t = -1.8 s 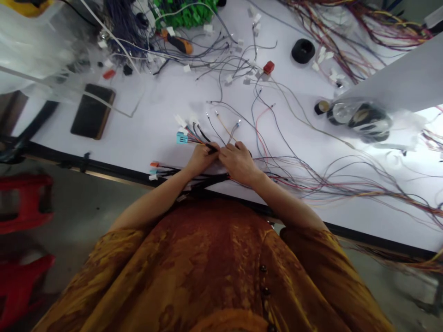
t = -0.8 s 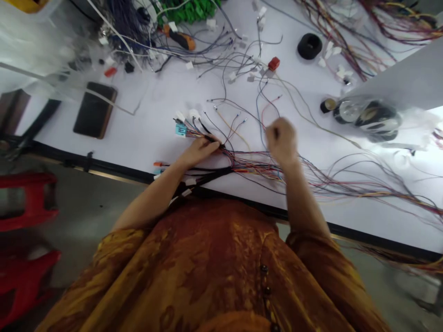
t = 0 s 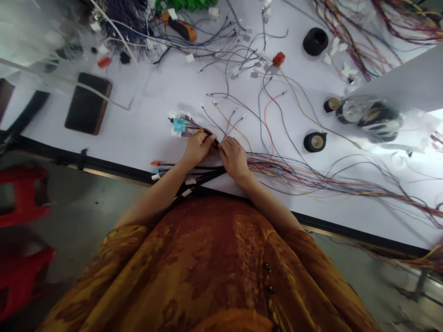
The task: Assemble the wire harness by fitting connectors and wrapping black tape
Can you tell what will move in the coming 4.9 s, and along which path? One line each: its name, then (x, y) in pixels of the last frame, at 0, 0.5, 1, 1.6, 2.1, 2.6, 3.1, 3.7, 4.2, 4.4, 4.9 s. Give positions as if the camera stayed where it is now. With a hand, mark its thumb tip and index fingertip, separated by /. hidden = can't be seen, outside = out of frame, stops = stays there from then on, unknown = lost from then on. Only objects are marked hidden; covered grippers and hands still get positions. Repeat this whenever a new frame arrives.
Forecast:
red plastic connector: (278, 59) (278, 59) (278, 59) (278, 59) (282, 48) (210, 100) (210, 108) (200, 120) (198, 120) (202, 119) (203, 118)
left hand: (217, 135)/(213, 146) (215, 136)/(210, 148) (204, 132)/(206, 135) (212, 105)/(210, 118) (211, 107)/(210, 119) (208, 96)/(215, 101) (208, 97)/(212, 107) (196, 91)/(209, 118) (197, 94)/(207, 116) (199, 94)/(209, 117) (199, 95)/(211, 115)
right hand: (221, 147)/(217, 151) (216, 144)/(216, 145) (215, 150)/(211, 145) (219, 148)/(214, 147) (282, 46)/(283, 52) (237, 101)/(229, 105) (298, 107)/(296, 102) (271, 99)/(261, 98) (219, 137)/(215, 138) (225, 138)/(221, 138) (237, 146)/(234, 148)

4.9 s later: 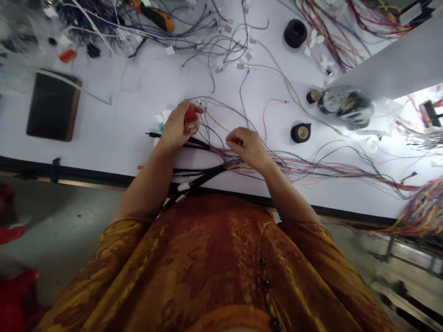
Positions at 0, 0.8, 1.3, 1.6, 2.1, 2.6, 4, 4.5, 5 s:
red plastic connector: (190, 115) (210, 144) hidden hidden hidden hidden (185, 102) (186, 107) (197, 116)
left hand: (184, 90)/(199, 112) (222, 154)/(223, 146) (221, 150)/(219, 147) (221, 147)/(218, 142) (220, 144)/(218, 141) (218, 144)/(219, 142) (176, 85)/(189, 96) (180, 91)/(186, 103) (198, 100)/(198, 113)
right hand: (228, 142)/(226, 144) (231, 158)/(230, 156) (235, 148)/(231, 149) (231, 151)/(229, 156) (228, 149)/(223, 148) (241, 150)/(239, 154) (206, 104)/(210, 109) (201, 112)/(206, 120) (205, 116)/(210, 123)

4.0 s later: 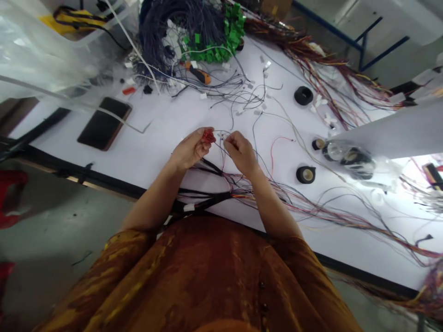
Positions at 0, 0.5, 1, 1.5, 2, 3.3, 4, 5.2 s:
red plastic connector: (208, 136) (208, 140) (216, 149) (205, 139) (206, 139) (208, 139) (212, 143) (212, 144)
left hand: (204, 124)/(212, 132) (206, 128)/(208, 137) (219, 138)/(217, 146) (198, 129)/(206, 136) (199, 127)/(208, 134) (205, 125)/(211, 133) (210, 129)/(215, 140) (204, 132)/(217, 140)
right hand: (225, 141)/(227, 145) (220, 147)/(223, 153) (223, 150)/(225, 156) (269, 173)/(265, 178) (251, 194)/(250, 199) (220, 152)/(220, 158) (226, 148)/(224, 154) unknown

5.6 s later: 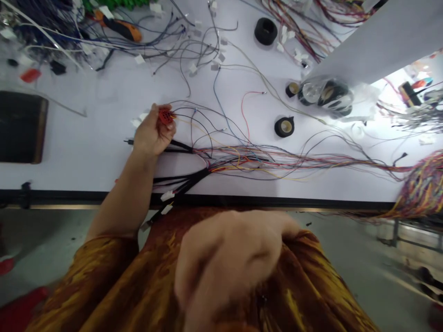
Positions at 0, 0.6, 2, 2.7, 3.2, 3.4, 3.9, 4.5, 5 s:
left hand: (153, 105)/(168, 107) (154, 104)/(170, 108) (158, 105)/(171, 110) (161, 103)/(170, 110) (164, 105)/(171, 110) (168, 105)/(174, 112) (154, 105)/(169, 110) (147, 104)/(162, 109) (145, 102)/(162, 110)
right hand: (201, 275)/(185, 280) (222, 162)/(220, 166) (185, 134)/(183, 134) (187, 122)/(187, 127) (186, 123)/(189, 133) (185, 125)/(187, 134) (205, 133)/(201, 135) (260, 155)/(259, 159) (270, 164)/(268, 167)

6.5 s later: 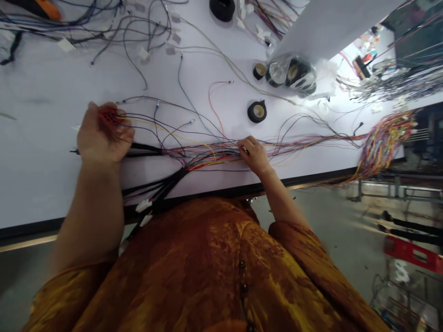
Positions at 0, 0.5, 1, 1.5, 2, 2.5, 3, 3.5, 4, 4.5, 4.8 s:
red plastic connector: (108, 115) (109, 116) (107, 116) (109, 117) (109, 117) (109, 117) (113, 116) (113, 116) (116, 117) (116, 116) (119, 117)
multicolored wire harness with black taped branches: (187, 170) (187, 170) (186, 170) (187, 169) (188, 169) (188, 169) (187, 170) (186, 167) (178, 167) stops
left hand: (88, 101)/(112, 107) (88, 102)/(112, 107) (85, 100)/(113, 108) (78, 97)/(112, 108) (84, 99)/(114, 108) (86, 100)/(114, 108) (92, 100)/(116, 107) (91, 101)/(114, 106) (92, 96)/(114, 106) (97, 90)/(114, 106) (102, 92)/(118, 106)
right hand: (240, 149)/(234, 147) (245, 144)/(243, 144) (252, 150)/(253, 148) (245, 150)/(244, 153) (225, 145)/(230, 152) (221, 146)/(221, 148) (236, 144)/(241, 157) (318, 113)/(314, 137) outside/(185, 47) outside/(158, 13) (26, 8)/(79, 55)

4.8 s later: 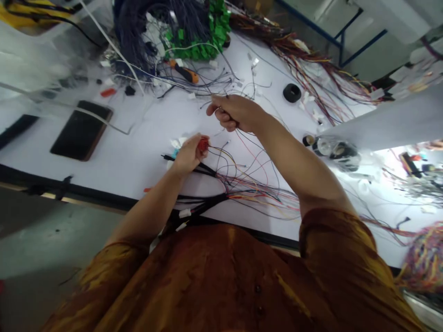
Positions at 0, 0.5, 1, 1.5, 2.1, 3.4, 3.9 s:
red plastic connector: (203, 145) (204, 144) (206, 151) (205, 148) (203, 145) (208, 152) (210, 149)
left hand: (202, 128)/(207, 138) (203, 129)/(206, 137) (210, 139)/(209, 147) (212, 141)/(210, 146) (199, 125)/(210, 141) (213, 139)/(215, 146) (210, 140)/(208, 150)
right hand: (205, 93)/(211, 113) (192, 114)/(192, 121) (222, 147)/(212, 139) (217, 149)/(216, 146) (214, 150)/(213, 153) (215, 153)/(214, 158) (214, 148)/(213, 152)

